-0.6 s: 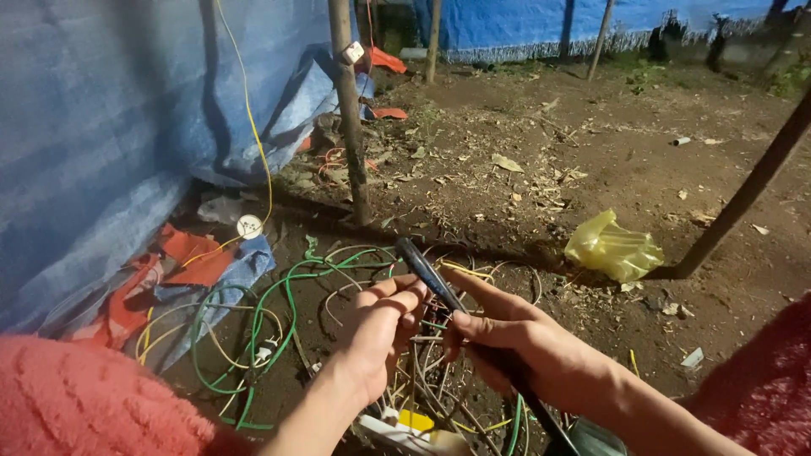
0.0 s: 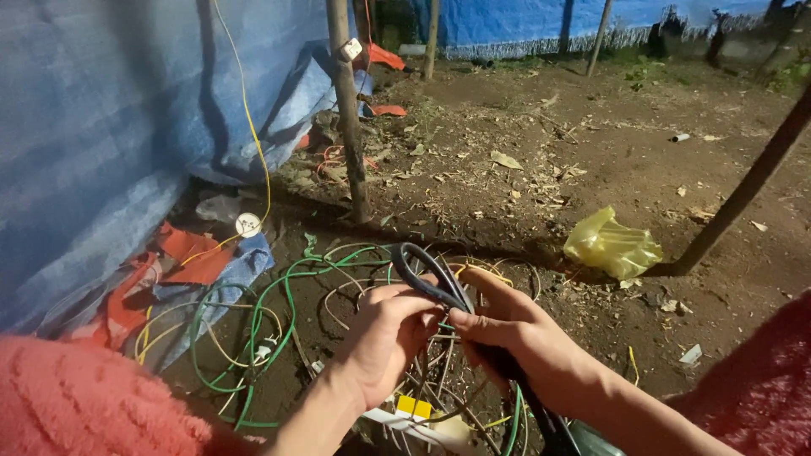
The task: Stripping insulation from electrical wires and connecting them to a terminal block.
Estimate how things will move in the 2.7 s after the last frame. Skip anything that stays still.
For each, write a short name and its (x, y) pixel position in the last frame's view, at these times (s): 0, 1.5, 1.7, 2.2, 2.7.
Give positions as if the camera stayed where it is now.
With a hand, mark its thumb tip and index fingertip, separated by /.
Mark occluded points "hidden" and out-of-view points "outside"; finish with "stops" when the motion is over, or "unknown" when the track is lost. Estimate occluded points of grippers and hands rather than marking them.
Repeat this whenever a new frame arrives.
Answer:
thick black looped cable: (444, 291) (425, 306) stops
left hand: (431, 296)/(440, 289) (427, 287)/(439, 292) (434, 279)/(437, 297) stops
right hand: (457, 315)/(443, 271) (438, 323)/(434, 269) (437, 325)/(441, 268) (437, 326)/(444, 260) (436, 325)/(448, 252)

